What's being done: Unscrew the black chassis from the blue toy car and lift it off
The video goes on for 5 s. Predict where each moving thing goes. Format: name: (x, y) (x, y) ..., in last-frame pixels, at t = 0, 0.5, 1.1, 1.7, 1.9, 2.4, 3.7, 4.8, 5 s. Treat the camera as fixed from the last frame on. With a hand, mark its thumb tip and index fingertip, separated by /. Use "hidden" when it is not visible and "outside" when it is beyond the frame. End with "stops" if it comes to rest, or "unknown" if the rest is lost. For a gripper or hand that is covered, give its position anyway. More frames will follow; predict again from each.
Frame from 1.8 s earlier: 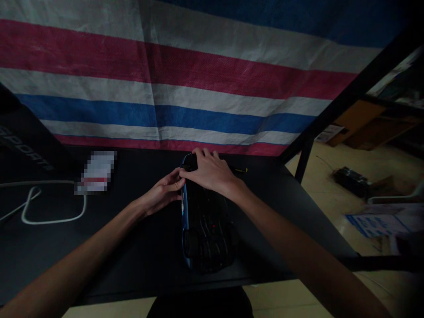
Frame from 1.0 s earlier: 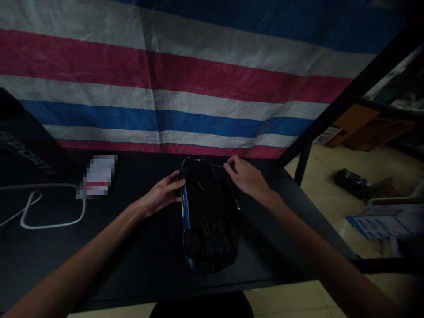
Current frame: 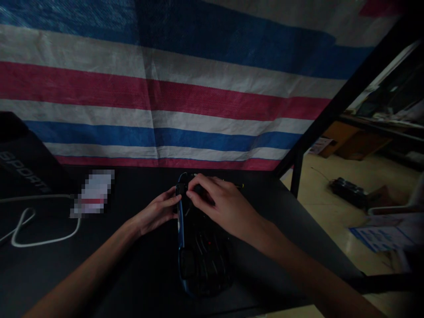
left hand: (183, 197)/(188, 189) (183, 198)/(187, 190) (184, 199)/(187, 191) (186, 199)/(187, 194) (186, 200)/(186, 195) (185, 200)/(186, 194) (185, 201)/(185, 197) stops
right hand: (190, 195)/(189, 193) (184, 192)/(190, 195) (187, 202)/(185, 200) (189, 199)/(185, 197) (186, 195)/(185, 193) (192, 198)/(186, 193) (192, 194)/(188, 192) (196, 200)/(189, 194) (196, 200)/(194, 200)

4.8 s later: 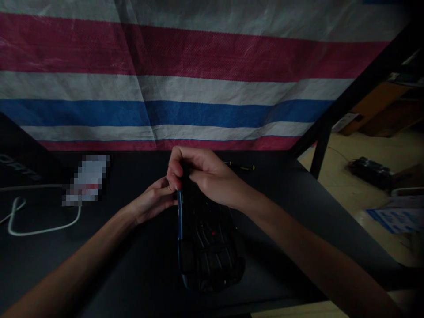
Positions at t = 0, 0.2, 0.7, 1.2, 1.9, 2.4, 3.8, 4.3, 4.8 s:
black toy car chassis: (208, 225) (208, 225) (208, 225) (208, 225) (208, 225) (206, 224) (227, 216) (249, 203) (245, 210)
blue toy car body: (180, 221) (180, 221) (182, 222) (179, 220) (180, 216) (180, 218) (201, 221) (197, 218) (195, 214)
black-handled screwdriver: (186, 181) (190, 179) (184, 188) (186, 169) (231, 196) hidden hidden hidden hidden
left hand: (179, 187)/(179, 183) (178, 188)/(180, 183) (182, 196)/(178, 185) (180, 184)/(185, 177) (181, 183)/(187, 176) (182, 185)/(188, 173) (182, 187)/(186, 170) (178, 184)/(182, 168) (175, 186)/(178, 168)
right hand: (191, 186)/(179, 178) (191, 185)/(187, 186) (168, 173)/(165, 166) (184, 129)/(174, 146) (230, 181)/(224, 177) (177, 169)/(192, 153) (212, 184)/(206, 170) (259, 180)/(249, 174) (254, 185)/(246, 180)

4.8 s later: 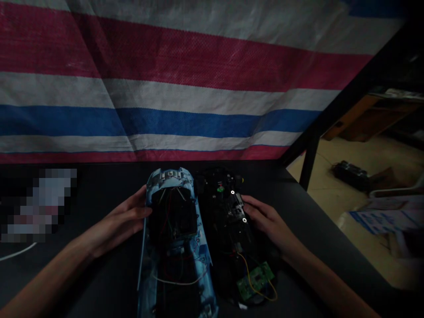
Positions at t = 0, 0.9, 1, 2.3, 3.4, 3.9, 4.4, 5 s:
black toy car chassis: (233, 234) (233, 233) (234, 233) (235, 234) (255, 236) hidden hidden (264, 204)
right hand: (243, 206)/(235, 198) (243, 205)/(235, 197) (243, 205)/(235, 198) (244, 211)/(235, 199) (253, 207)/(243, 195) unknown

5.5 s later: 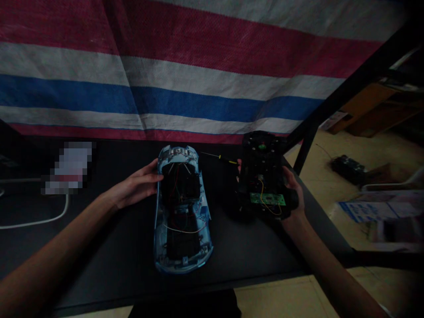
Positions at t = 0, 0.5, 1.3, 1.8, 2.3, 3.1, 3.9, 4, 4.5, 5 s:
black toy car chassis: (264, 175) (272, 178) (268, 181) (263, 190) (214, 195) (183, 216) (179, 207) stops
blue toy car body: (181, 208) (182, 207) (178, 209) (181, 209) (177, 208) (159, 211) (154, 207) stops
left hand: (164, 178)/(170, 160) (165, 179)/(172, 160) (160, 176)/(167, 159) (164, 177)/(169, 158) (163, 178)/(169, 161) (159, 179)/(167, 160) (157, 181)/(162, 160) stops
right hand: (282, 166)/(255, 160) (290, 163)/(260, 154) (287, 163)/(244, 163) (282, 168)/(239, 171) (212, 177)/(225, 135) (152, 196)/(181, 166) (195, 172)/(193, 153) (196, 172)/(195, 154) (201, 173)/(198, 165) (204, 175)/(198, 161)

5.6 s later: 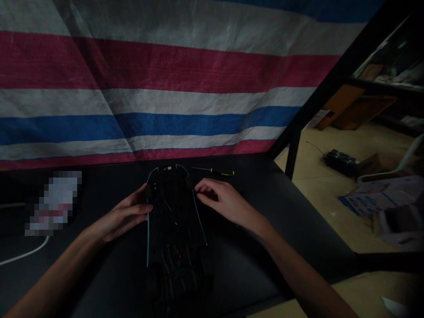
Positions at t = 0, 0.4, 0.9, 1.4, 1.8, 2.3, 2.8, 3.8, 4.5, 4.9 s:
black-handled screwdriver: hidden hidden hidden hidden hidden hidden (241, 210) (211, 203) (200, 201) (202, 197)
right hand: (198, 199)/(194, 195) (206, 216)/(201, 220) (197, 215)/(197, 216) (193, 217)/(194, 217) (193, 219)/(195, 211) (194, 213)/(194, 206) (236, 197)/(235, 192) (206, 211)/(200, 205) (191, 200)/(187, 197) (192, 198)/(195, 198)

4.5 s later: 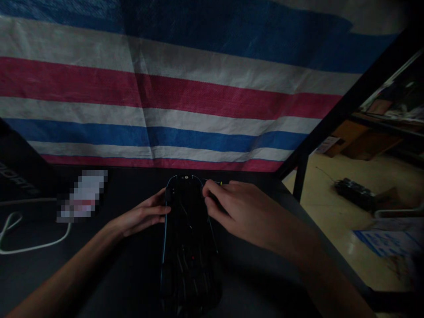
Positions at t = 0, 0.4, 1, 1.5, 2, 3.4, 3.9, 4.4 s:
right hand: (209, 203)/(205, 200) (210, 201)/(212, 203) (210, 207)/(206, 209) (210, 206)/(203, 203) (212, 207)/(204, 203) (212, 208)/(209, 205) (218, 210)/(210, 206) (217, 207)/(213, 204)

